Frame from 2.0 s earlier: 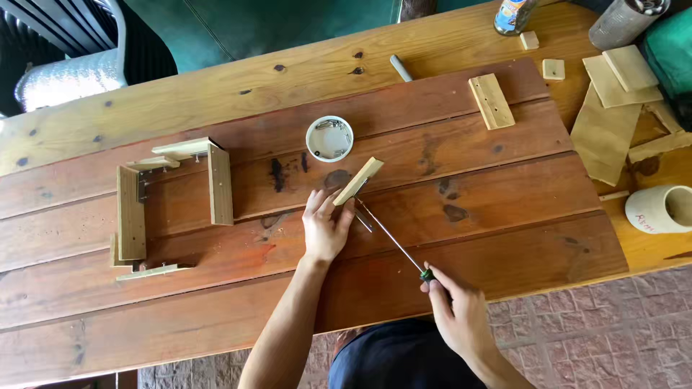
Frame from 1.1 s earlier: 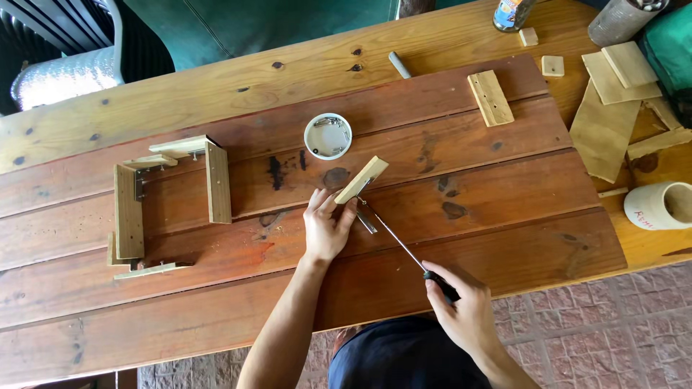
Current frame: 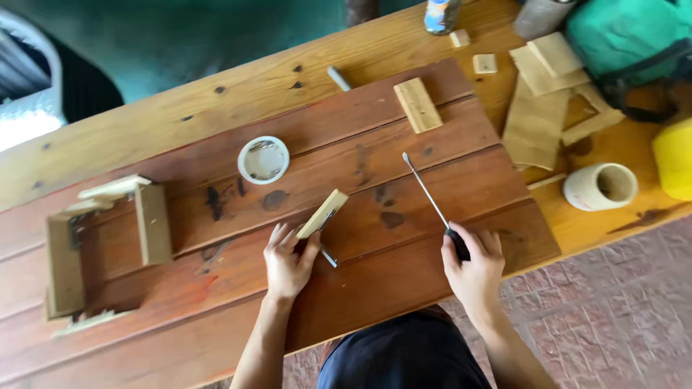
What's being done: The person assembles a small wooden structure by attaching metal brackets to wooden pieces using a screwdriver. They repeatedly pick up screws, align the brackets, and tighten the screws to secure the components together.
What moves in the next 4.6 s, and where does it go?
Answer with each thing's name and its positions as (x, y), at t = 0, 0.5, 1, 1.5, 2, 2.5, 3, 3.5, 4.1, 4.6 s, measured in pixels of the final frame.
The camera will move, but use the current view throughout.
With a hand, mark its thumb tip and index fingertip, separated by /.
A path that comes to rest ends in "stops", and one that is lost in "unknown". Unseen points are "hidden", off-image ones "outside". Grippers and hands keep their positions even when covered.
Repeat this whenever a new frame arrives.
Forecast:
screwdriver with black and green handle: (438, 211) (471, 192) stops
small wooden board with holes: (322, 214) (368, 238) (375, 235) (365, 218) (359, 216) (355, 216) (355, 216) (355, 216) (355, 216) (380, 194)
metal L bracket: (322, 250) (355, 268) (355, 257) (355, 250) stops
small metal screw: hidden (314, 223) (310, 223) (307, 223) (307, 223) (287, 210) (263, 188) hidden hidden hidden
left hand: (316, 233)/(312, 229) (361, 244)/(358, 241) (360, 242)/(355, 233) (302, 237)/(297, 231) (298, 225)/(300, 218) (276, 216)/(274, 211) (244, 196)/(244, 189) (263, 198)/(262, 195) (269, 208)/(272, 206) (348, 209)/(353, 192)
right hand: (450, 235)/(448, 225) (480, 214)/(480, 199) (401, 230)/(391, 220) (385, 205)/(376, 196) (371, 204)/(368, 195) (288, 215)/(285, 214) (263, 187)/(257, 186) (260, 171)/(260, 173) (385, 219)/(369, 184) (395, 221)/(404, 190)

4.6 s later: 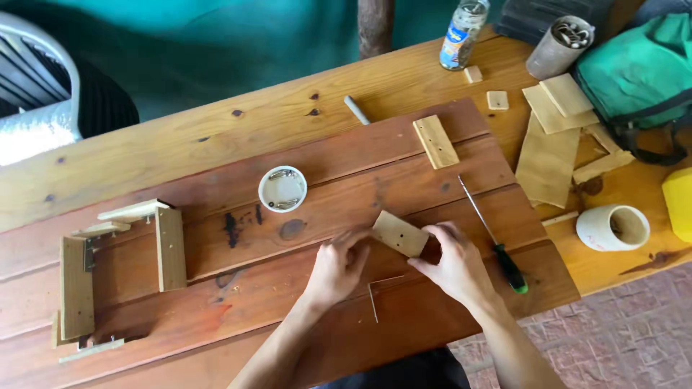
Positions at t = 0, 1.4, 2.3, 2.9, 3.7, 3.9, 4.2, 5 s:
small wooden board with holes: (400, 234) (438, 143) stops
metal L bracket: (371, 285) (371, 285) (362, 282) (362, 280) (293, 245) (252, 231) (240, 226) (238, 226)
left hand: (368, 249)/(374, 232) (410, 144)/(413, 135) (351, 299)/(341, 306) (338, 316)/(338, 317) (279, 282)/(280, 277) (239, 268)/(244, 265) (236, 260)/(236, 256) (243, 267)/(236, 265)
right hand: (412, 260)/(422, 229) (437, 167)/(466, 142) (392, 294)/(383, 281) (390, 300)/(392, 292) (327, 250)/(321, 249) (287, 231)/(281, 231) (277, 222)/(271, 221) (277, 239)/(274, 238)

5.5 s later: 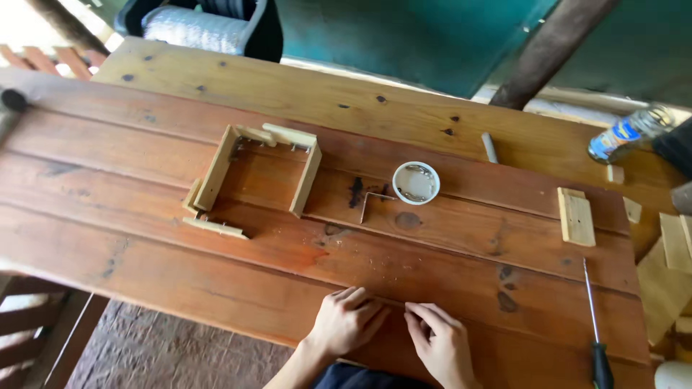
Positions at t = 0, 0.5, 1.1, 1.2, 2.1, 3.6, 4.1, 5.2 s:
two wooden boards joined in an L by a bracket: (198, 220) (198, 220) (198, 220) (198, 220) (192, 220) (177, 216) (144, 234) (353, 289)
left hand: (387, 305)/(375, 314) (371, 301)/(360, 313) (200, 289)/(196, 294) (169, 271)/(169, 277) (184, 233)/(178, 215) (171, 224)/(175, 213) (142, 246)/(142, 234) (345, 328)/(348, 300)
right hand: (408, 315)/(405, 308) (394, 318)/(393, 307) (303, 296)/(308, 286) (290, 294)/(297, 284) (228, 236)/(226, 221) (210, 229)/(206, 219) (196, 252)/(189, 241) (365, 327)/(368, 316)

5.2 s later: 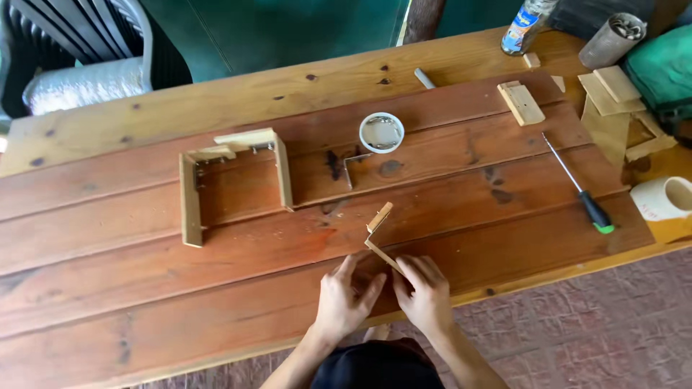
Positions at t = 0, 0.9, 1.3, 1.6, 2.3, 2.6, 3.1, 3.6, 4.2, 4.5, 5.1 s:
screwdriver with black and green handle: (577, 185) (577, 185) (577, 185) (579, 184) (556, 244) (517, 263) (515, 251) (516, 250) (514, 248) (507, 249) (520, 246)
two wooden boards joined in an L by a bracket: (372, 241) (486, 189) (522, 190) (522, 190) (484, 200) (463, 204) stops
left hand: (382, 277)/(372, 254) (485, 181)/(473, 170) (532, 163)/(525, 144) (611, 237)/(598, 187) (496, 188)/(493, 163) (474, 186)/(476, 177) (474, 184)/(463, 187) (473, 180)/(471, 184) (476, 183)/(465, 187) (476, 184)/(466, 189) (477, 184)/(472, 175)
right hand: (397, 270)/(395, 259) (477, 227)/(483, 218) (589, 200)/(598, 192) (579, 204)/(597, 185) (566, 253)/(550, 245) (529, 268)/(513, 257) (532, 261)/(509, 249) (531, 257)/(511, 248) (532, 257)/(511, 249) (523, 263)/(506, 252) (540, 261)/(531, 246)

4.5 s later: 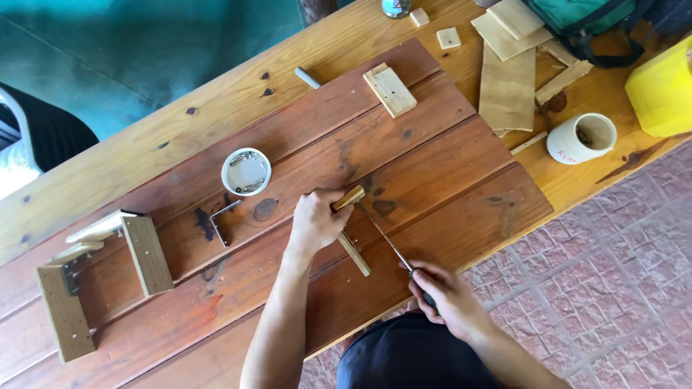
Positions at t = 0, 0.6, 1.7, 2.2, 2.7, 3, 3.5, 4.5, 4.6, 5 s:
left hand: (351, 206)/(340, 215) (350, 206)/(347, 195) (348, 209)/(352, 199) (349, 209)/(352, 198) (348, 210)/(350, 197) (347, 208)/(350, 200) (348, 207)/(348, 200) (347, 209)/(351, 199) (349, 209)/(350, 197) (348, 208)/(349, 205)
right hand: (416, 277)/(403, 265) (426, 275)/(419, 258) (435, 274)/(428, 260) (432, 273)/(428, 264) (430, 269)/(422, 272) (423, 276)/(423, 260) stops

